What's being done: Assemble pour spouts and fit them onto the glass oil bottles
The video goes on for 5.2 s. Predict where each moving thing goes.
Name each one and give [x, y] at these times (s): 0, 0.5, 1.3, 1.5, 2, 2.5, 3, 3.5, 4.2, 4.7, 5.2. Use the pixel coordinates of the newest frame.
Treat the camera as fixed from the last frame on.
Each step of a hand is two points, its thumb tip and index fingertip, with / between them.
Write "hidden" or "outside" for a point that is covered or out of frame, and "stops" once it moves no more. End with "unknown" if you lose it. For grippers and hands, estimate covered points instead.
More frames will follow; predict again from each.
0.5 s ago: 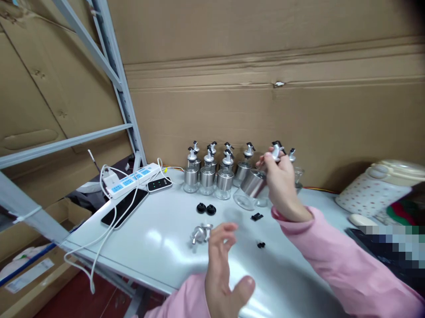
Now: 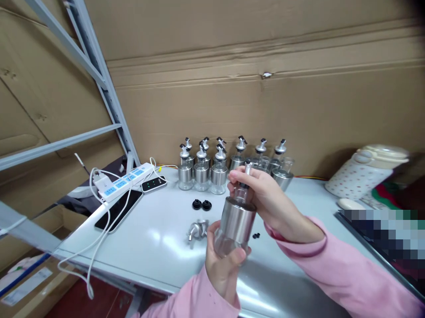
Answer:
glass oil bottle with steel sleeve: [236, 224] [250, 237] [249, 243] [255, 249] [253, 243] [252, 242] [250, 240] [247, 234] [241, 179] stops
silver pour spout with black stopper: [246, 179] [252, 180] [248, 182] [252, 183] [247, 187] [246, 180] [248, 182] [255, 188] [254, 166] [253, 164] [231, 233]
black plastic spout lever: [262, 151] [255, 167] [257, 170] [261, 168] [257, 169] [254, 170] hidden hidden hidden hidden hidden
left hand: [241, 249]/[219, 225] [258, 284]/[254, 246] [245, 287]/[271, 262] [252, 301]/[275, 271] [261, 296]/[278, 280] [259, 293]/[276, 278] [259, 286]/[273, 270] [259, 275]/[257, 246] [247, 259]/[247, 225] [244, 257]/[243, 225] [227, 231]/[235, 225]
right hand: [229, 172]/[235, 178] [232, 177]/[253, 174] [233, 169]/[255, 178] [234, 169]/[259, 177] [230, 166]/[242, 177] [233, 167]/[249, 177] [233, 175]/[240, 185] [242, 198]/[245, 198] [245, 166]/[245, 163] [248, 164]/[248, 154] [222, 218]/[214, 208]

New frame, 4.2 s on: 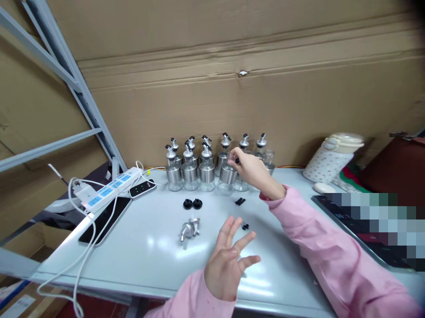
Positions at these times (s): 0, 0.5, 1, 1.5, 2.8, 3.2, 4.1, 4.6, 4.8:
silver pour spout with black stopper: [238, 162] [237, 160] [219, 228] [216, 239] [240, 268] [230, 270] [226, 268] stops
black plastic spout lever: hidden hidden hidden [213, 227] [233, 245] [247, 191] [248, 209] [242, 204] [243, 203]
left hand: [235, 251]/[234, 218] [233, 250]/[231, 219] [215, 227]/[224, 220] [205, 226]/[224, 234] [235, 254]/[234, 293] [213, 260]/[226, 295] [211, 250]/[227, 309] [213, 249]/[227, 304] [211, 249]/[227, 304]
right hand: [230, 162]/[230, 159] [233, 160]/[232, 150] [211, 215]/[203, 206] [210, 243]/[201, 218] [235, 256]/[239, 244] [244, 179]/[256, 193] [250, 208]/[249, 211] [244, 203]/[240, 201] [246, 199]/[240, 200]

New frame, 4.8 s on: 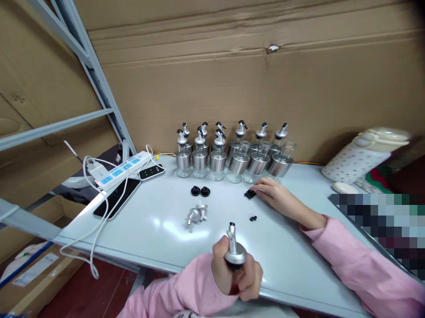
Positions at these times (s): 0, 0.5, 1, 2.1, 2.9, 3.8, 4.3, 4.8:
right hand: [256, 191]/[250, 191] [256, 192]/[253, 194] [259, 195]/[256, 199] [251, 202]/[245, 203] [251, 198]/[245, 195] [248, 197]/[241, 192] [249, 196]/[242, 193] [245, 195]/[246, 196]

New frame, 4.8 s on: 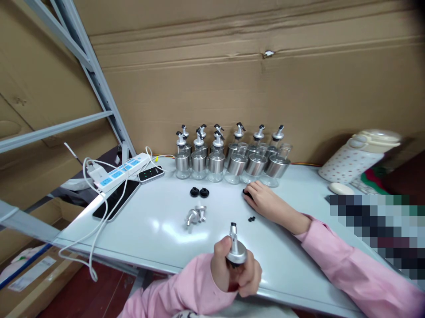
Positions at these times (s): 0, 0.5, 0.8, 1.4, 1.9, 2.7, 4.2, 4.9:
right hand: [243, 195]/[245, 197] [243, 196]/[241, 195] [243, 197]/[242, 197] [244, 196]/[240, 199] [252, 197]/[244, 195] [247, 197]/[243, 201] [253, 221]/[255, 220] [252, 222]/[247, 219]

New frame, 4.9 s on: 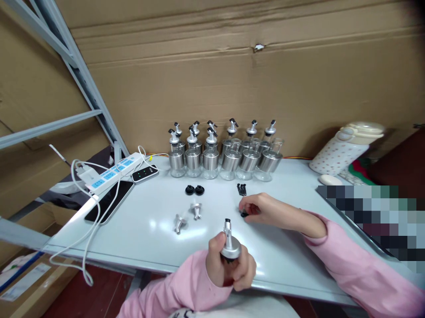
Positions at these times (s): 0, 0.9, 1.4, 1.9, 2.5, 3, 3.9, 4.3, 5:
silver pour spout with black stopper: [230, 246] [230, 247] [230, 247] [230, 247] [230, 247] [230, 247] [231, 243] [233, 243] [240, 247]
left hand: [221, 232]/[229, 274] [220, 232]/[228, 275] [221, 232]/[229, 274] [221, 233]/[229, 275] [221, 232]/[229, 276] [221, 232]/[230, 275] [222, 222]/[226, 268] [224, 222]/[228, 267] [231, 228]/[232, 273]
right hand: [247, 218]/[241, 214] [239, 217]/[239, 216] [240, 217]/[238, 218] [238, 212]/[239, 220] [237, 211]/[239, 219] [240, 212]/[242, 217] [236, 221]/[230, 225] [239, 216]/[233, 223] [237, 213]/[253, 230]

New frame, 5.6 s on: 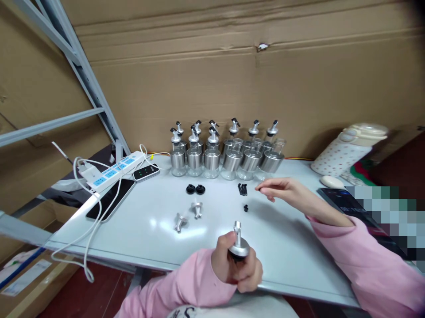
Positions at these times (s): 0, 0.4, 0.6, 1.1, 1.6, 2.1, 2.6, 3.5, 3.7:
right hand: [261, 191]/[258, 193] [247, 205]/[253, 210] [245, 202]/[252, 208] [243, 205]/[244, 209] [244, 205]/[246, 210] [245, 202]/[246, 207] [246, 200]/[247, 206] [244, 202]/[247, 205] [246, 198]/[250, 206]

